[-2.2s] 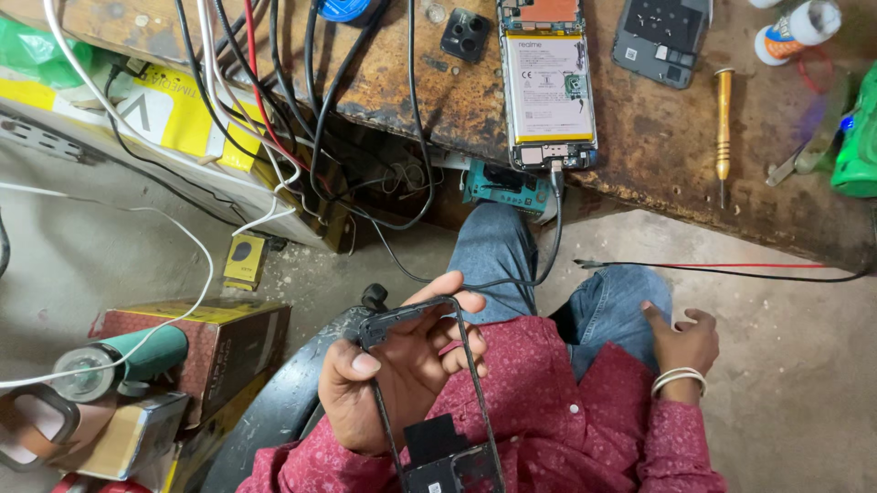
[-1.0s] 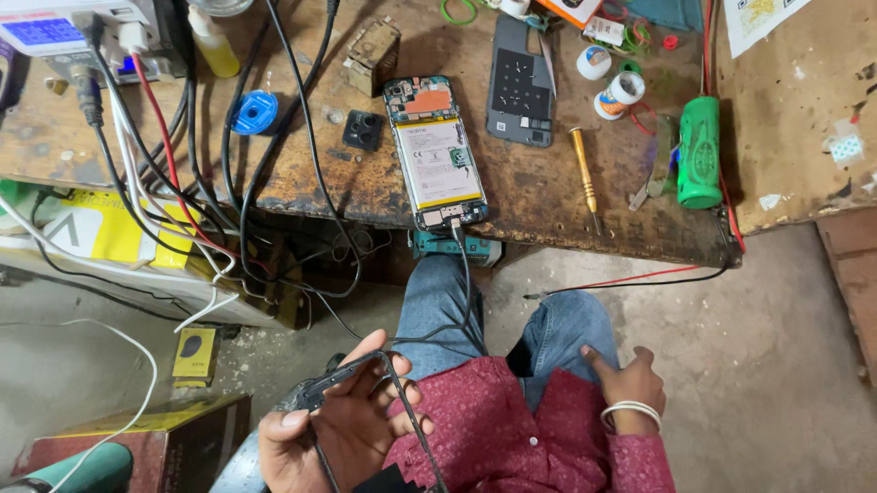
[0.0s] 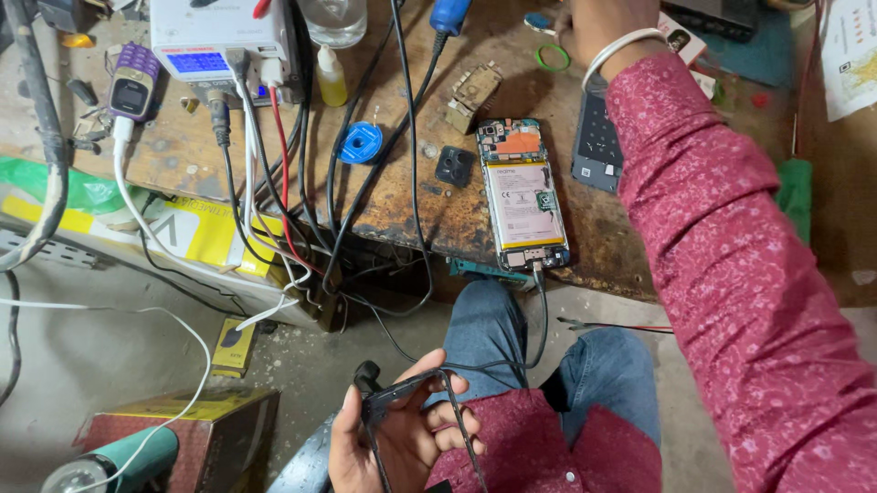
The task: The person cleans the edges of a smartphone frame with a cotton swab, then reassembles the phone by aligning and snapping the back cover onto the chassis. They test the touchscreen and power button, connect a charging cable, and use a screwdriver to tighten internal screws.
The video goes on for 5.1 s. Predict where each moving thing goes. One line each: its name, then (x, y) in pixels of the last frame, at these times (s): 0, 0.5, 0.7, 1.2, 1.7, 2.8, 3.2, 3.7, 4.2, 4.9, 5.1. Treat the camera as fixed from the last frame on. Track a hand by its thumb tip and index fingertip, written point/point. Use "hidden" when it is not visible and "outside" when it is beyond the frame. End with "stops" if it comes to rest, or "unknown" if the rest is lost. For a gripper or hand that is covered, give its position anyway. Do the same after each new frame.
black phone frame: (422, 438) (423, 439) (424, 440) (447, 460) outside outside (455, 461) outside outside outside outside
white toothbrush with blue bristles: (551, 27) (546, 129) (544, 184) (535, 379) (467, 422) (505, 402) outside (488, 394) (516, 404) (626, 434) (593, 443)
left hand: (348, 392)/(437, 358) (351, 388)/(441, 358) (354, 387)/(442, 356) (370, 390)/(462, 357) (405, 389)/(491, 381) (414, 381)/(496, 369) (427, 383)/(496, 368) (434, 375)/(510, 370) (451, 389)/(536, 423) (426, 388)/(498, 375) (511, 428)/(575, 465)
right hand: (566, 18)/(576, 13) (657, 14)/(665, 9) (685, 31)/(697, 22) (547, 381)/(562, 351) (469, 432)/(488, 411) (491, 412)/(519, 390) outside (464, 449)/(479, 422) (504, 412)/(530, 399) (569, 447)/(556, 418) (570, 455)/(555, 414)

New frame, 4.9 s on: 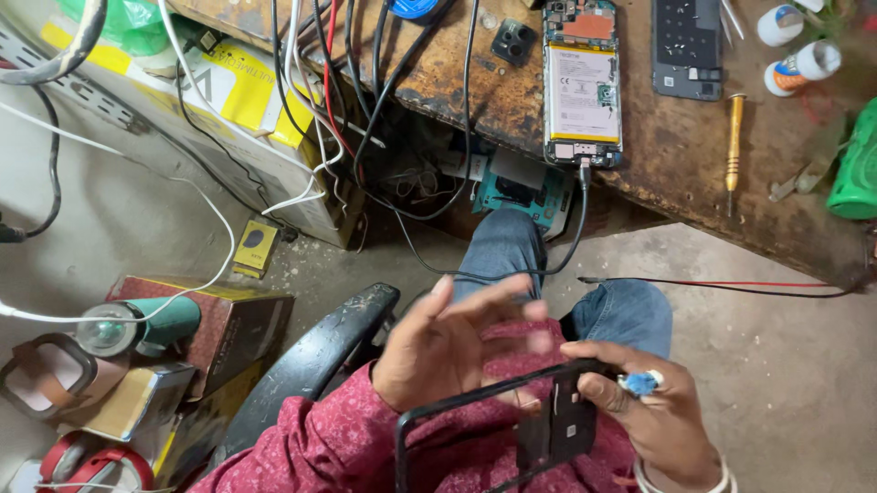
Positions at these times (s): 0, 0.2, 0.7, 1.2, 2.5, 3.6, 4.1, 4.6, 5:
black phone frame: (528, 425) (521, 426) (510, 415) (521, 392) (520, 381) (506, 404) (493, 378) (477, 350) (490, 376)
white toothbrush with blue bristles: (639, 382) (602, 379) (607, 343) (523, 431) (462, 483) (607, 339) (605, 394) (535, 473) (616, 397)
left hand: (441, 289)/(517, 295) (521, 343)/(579, 393) (516, 332)/(572, 377) (521, 336)/(572, 334) (512, 323)/(567, 308) (498, 318)/(565, 311) (468, 311)/(520, 267) (432, 283)/(478, 234) (452, 305)/(503, 259)
right hand: (575, 382)/(566, 354) (576, 384)/(568, 344) (583, 356)/(625, 338) outside/(462, 475) (427, 492)/(478, 468) (565, 328)/(612, 332) (568, 403)/(607, 401) (514, 483)/(554, 465) (583, 391)/(628, 396)

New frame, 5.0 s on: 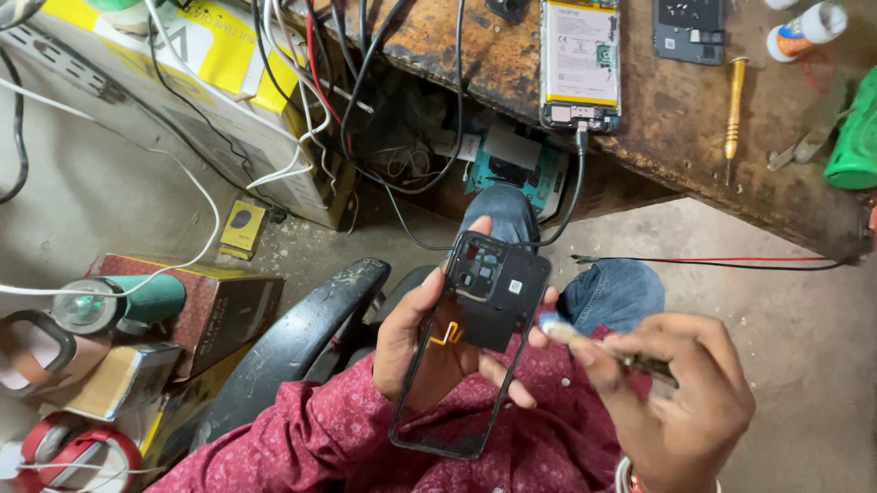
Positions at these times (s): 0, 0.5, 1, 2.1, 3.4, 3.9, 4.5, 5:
black phone frame: (474, 336) (481, 338) (475, 317) (586, 281) (624, 312) (646, 319) (662, 71) (662, 71)
opened smartphone with exposed battery: (581, 55) (581, 55) (581, 55) (581, 55) (590, 42) (604, 117) (503, 274) (503, 297)
white toothbrush with blue bristles: (603, 349) (760, 212) outside outside stops
left hand: (432, 264)/(485, 217) (442, 277)/(499, 235) (427, 267)/(474, 214) (507, 149)/(494, 159) (549, 118)/(513, 115) (576, 177)/(560, 135) (449, 255)/(519, 203) (484, 304)/(490, 266)
right hand: (569, 346)/(614, 347) (734, 245)/(758, 250) outside (623, 285)/(559, 290) (568, 382)/(656, 307) (582, 384)/(679, 315) (604, 185)/(736, 73) (531, 353)/(548, 323)

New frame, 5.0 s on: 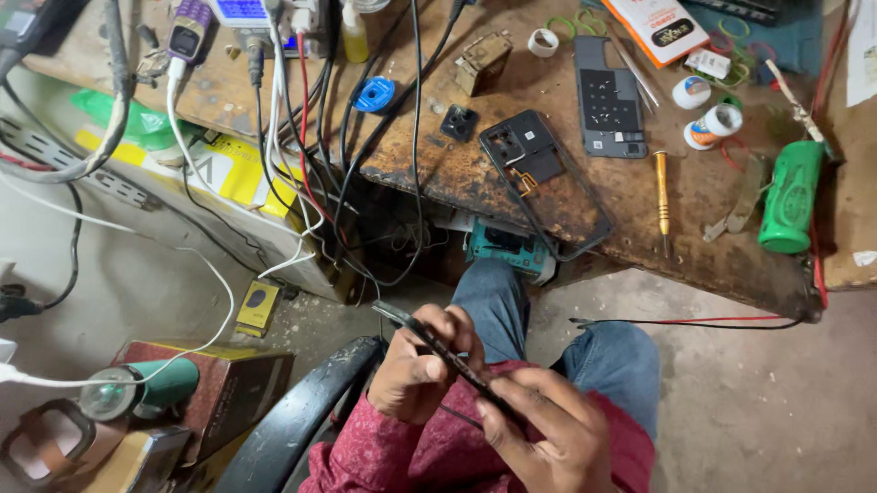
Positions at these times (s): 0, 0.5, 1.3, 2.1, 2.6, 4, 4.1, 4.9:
opened smartphone with exposed battery: (445, 359) (470, 353) (498, 385) (505, 383) (503, 386) (432, 321) (428, 324) (381, 336)
black charging cable: (459, 415) (459, 415) (459, 415) (459, 415) (459, 415) (510, 406) (500, 402) (345, 318)
left hand: (436, 367)/(446, 335) (447, 358)/(455, 351) (484, 395)/(486, 388) (506, 389)/(503, 376) (517, 379)/(518, 350) (332, 313)/(431, 277) (329, 320)/(425, 278) (339, 301)/(412, 278)
right hand: (482, 409)/(496, 382) (499, 427)/(505, 403) (524, 431)/(517, 429) (538, 424)/(529, 418) (546, 416)/(533, 410) (482, 409)/(490, 387) (475, 411)/(488, 390) (519, 232)/(579, 168)

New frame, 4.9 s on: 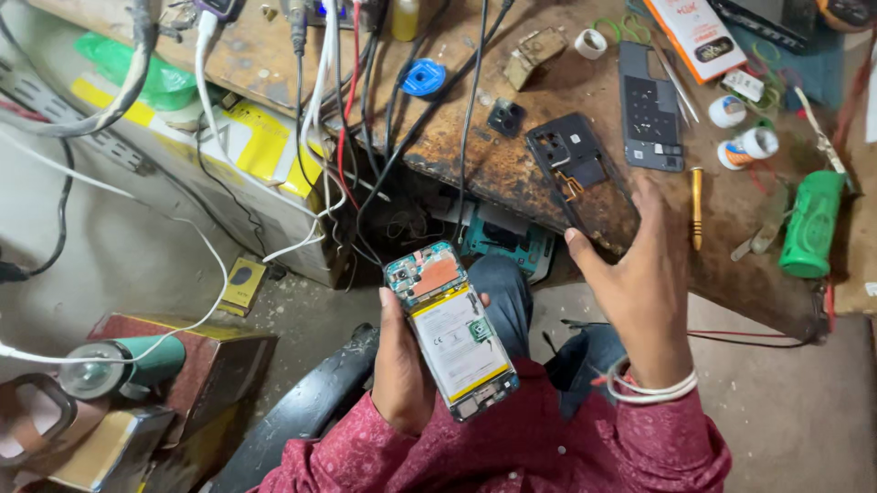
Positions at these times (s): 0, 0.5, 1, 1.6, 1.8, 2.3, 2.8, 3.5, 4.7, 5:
black phone frame: (582, 178) (486, 315) (490, 324) (483, 321) (485, 323) (505, 389) (522, 402) (557, 401) (564, 403) (564, 408)
opened smartphone with exposed battery: (449, 330) (489, 341) (494, 352) (492, 361) (494, 363) (541, 375) (515, 434) (524, 435) stops
left hand: (377, 288)/(450, 269) (439, 322)/(458, 271) (445, 329)/(465, 283) (468, 338)/(479, 292) (470, 332)/(481, 297) (491, 371)/(512, 327) (502, 381)/(512, 337) (509, 386)/(500, 331) (519, 396)/(503, 330) (519, 398)/(511, 339)
right hand: (570, 231)/(643, 171) (470, 384)/(547, 323) (467, 389)/(547, 335) (461, 396)/(545, 335) (467, 403)/(551, 343) (537, 409)/(588, 365) (546, 366)/(568, 309) (574, 362)/(552, 322) (573, 348)/(538, 306) (562, 347)/(541, 304)

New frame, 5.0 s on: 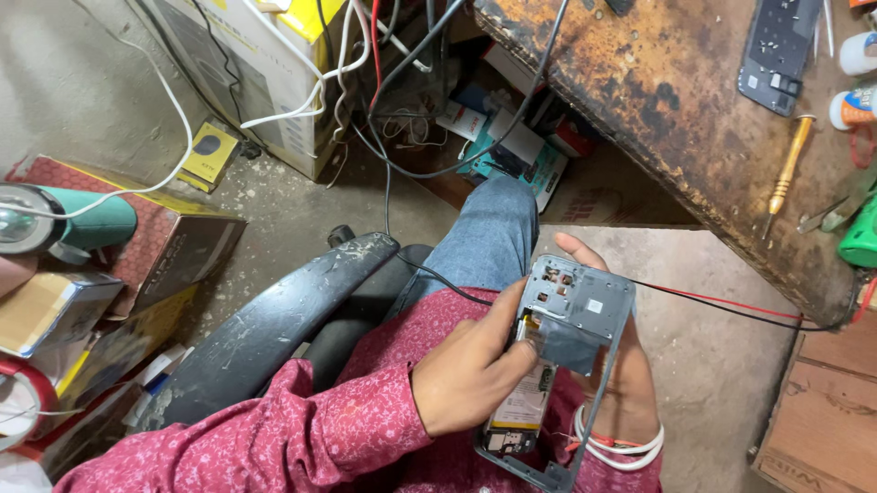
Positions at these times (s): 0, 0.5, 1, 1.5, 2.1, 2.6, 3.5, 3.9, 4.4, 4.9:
black phone frame: (559, 356) (531, 328) (548, 354) (546, 356) (550, 373) (574, 433) (597, 478) (594, 477) (553, 456) (514, 450)
opened smartphone with exposed battery: (523, 388) (515, 351) (534, 381) (529, 383) (533, 406) (560, 452) (583, 488) (583, 487) (531, 481) (501, 481)
left hand: (532, 342)/(533, 272) (495, 297)/(536, 251) (515, 331)/(534, 280) (516, 341)/(539, 295) (540, 384)/(547, 290) (546, 464)/(587, 412) outside/(590, 478) outside/(580, 483) (533, 451)/(536, 435) (531, 396)/(524, 407)
right hand: (596, 294)/(567, 240) (611, 304)/(600, 266) (549, 302)/(616, 250) (542, 300)/(618, 249) (561, 325)/(581, 285) (613, 396)/(605, 375) (634, 453)/(615, 443) (631, 452)/(608, 446) (638, 442)/(602, 427) (577, 406)/(557, 401)

